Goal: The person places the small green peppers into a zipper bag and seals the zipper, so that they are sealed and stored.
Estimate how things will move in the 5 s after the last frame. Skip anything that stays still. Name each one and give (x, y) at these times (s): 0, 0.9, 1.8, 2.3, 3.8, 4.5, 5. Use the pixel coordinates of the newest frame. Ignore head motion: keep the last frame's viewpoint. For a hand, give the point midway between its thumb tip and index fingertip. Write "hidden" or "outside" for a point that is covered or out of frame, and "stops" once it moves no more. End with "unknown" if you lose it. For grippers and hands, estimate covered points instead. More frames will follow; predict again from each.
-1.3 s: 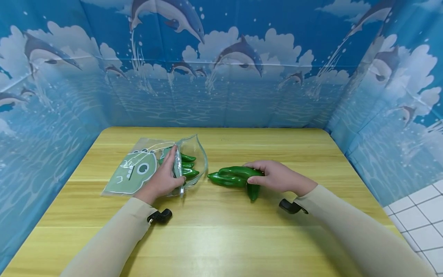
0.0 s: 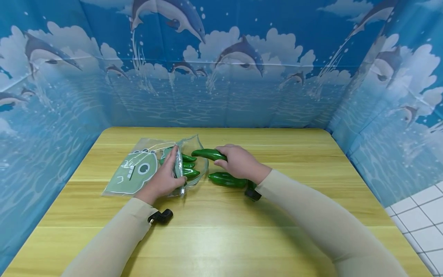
small green pepper: (210, 155) (199, 158) (193, 158) (202, 164) (191, 162) stops
right hand: (221, 156) (213, 160) (210, 158) (216, 161) (202, 161) stops

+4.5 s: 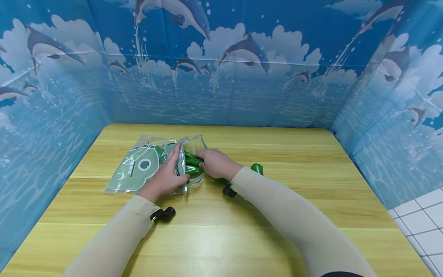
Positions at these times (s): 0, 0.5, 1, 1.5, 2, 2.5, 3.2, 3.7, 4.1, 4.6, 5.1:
right hand: (203, 160) (203, 161) (205, 158) (205, 163) (208, 161) (207, 162) (208, 160) (215, 156) (226, 154) (240, 158) (246, 163)

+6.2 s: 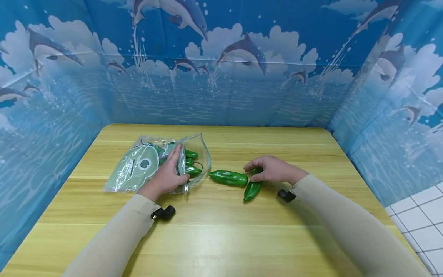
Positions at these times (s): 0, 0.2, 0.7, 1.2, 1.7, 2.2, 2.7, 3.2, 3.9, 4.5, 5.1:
small green pepper: (253, 186) (253, 188) (255, 187) (255, 188) (256, 188) (257, 188) (258, 190) (258, 191) (255, 165) (239, 152) (220, 153)
right hand: (254, 175) (255, 178) (258, 184) (261, 190) stops

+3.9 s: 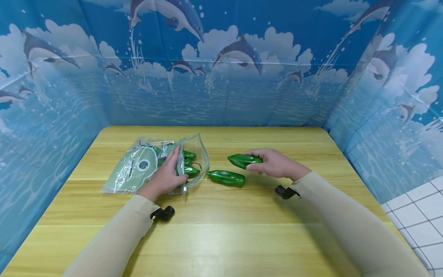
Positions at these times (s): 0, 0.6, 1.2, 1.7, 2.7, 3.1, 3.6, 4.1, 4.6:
small green pepper: (245, 162) (233, 154) (215, 154) (202, 159) (195, 163) stops
right hand: (251, 163) (241, 153) (223, 154) (212, 160) (207, 162) (205, 162) (202, 161) stops

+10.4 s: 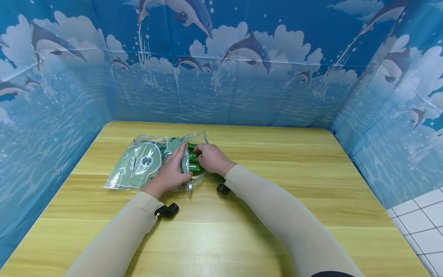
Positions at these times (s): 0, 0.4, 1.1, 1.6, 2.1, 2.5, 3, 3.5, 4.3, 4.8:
small green pepper: (219, 177) (219, 177) (219, 177) (219, 177) (229, 175) (230, 175) (231, 177) stops
right hand: (201, 156) (201, 157) (209, 152) (222, 164) (231, 174) (237, 177) stops

